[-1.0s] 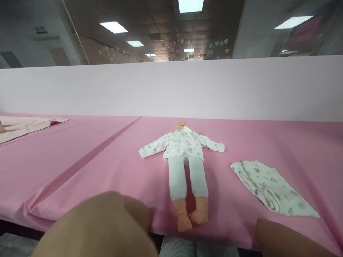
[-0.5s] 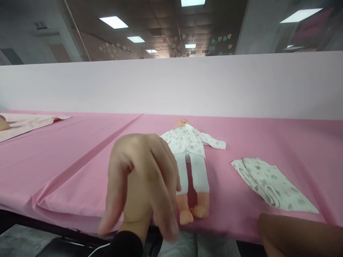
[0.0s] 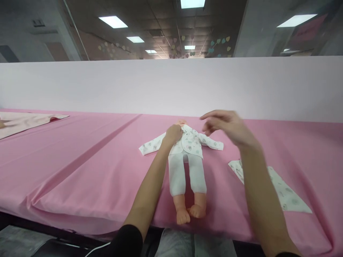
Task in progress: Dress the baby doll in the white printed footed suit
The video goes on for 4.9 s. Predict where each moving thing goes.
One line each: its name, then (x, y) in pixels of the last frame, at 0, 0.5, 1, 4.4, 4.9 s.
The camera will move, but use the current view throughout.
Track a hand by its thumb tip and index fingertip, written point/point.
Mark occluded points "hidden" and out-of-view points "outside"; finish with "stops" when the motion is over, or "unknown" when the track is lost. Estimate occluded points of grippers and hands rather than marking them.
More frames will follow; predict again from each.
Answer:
white printed baby jacket: (185, 142) (185, 145) (206, 143) stops
left hand: (183, 129)/(181, 131) (187, 135)/(182, 132) (148, 134)/(147, 130) unknown
right hand: (205, 120)/(200, 123) (187, 134)/(187, 139) (225, 137)/(225, 137) unknown

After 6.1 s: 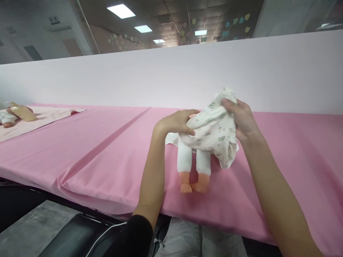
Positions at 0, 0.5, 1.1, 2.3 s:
white printed footed suit: (215, 130) (213, 132) (200, 153) (208, 141)
left hand: (198, 132)/(203, 116) (186, 92)/(185, 84) (210, 106)/(203, 115) (205, 106)/(205, 111)
right hand: (220, 102)/(218, 104) (238, 106)/(247, 88) (203, 122)/(211, 122) (208, 123)/(205, 119)

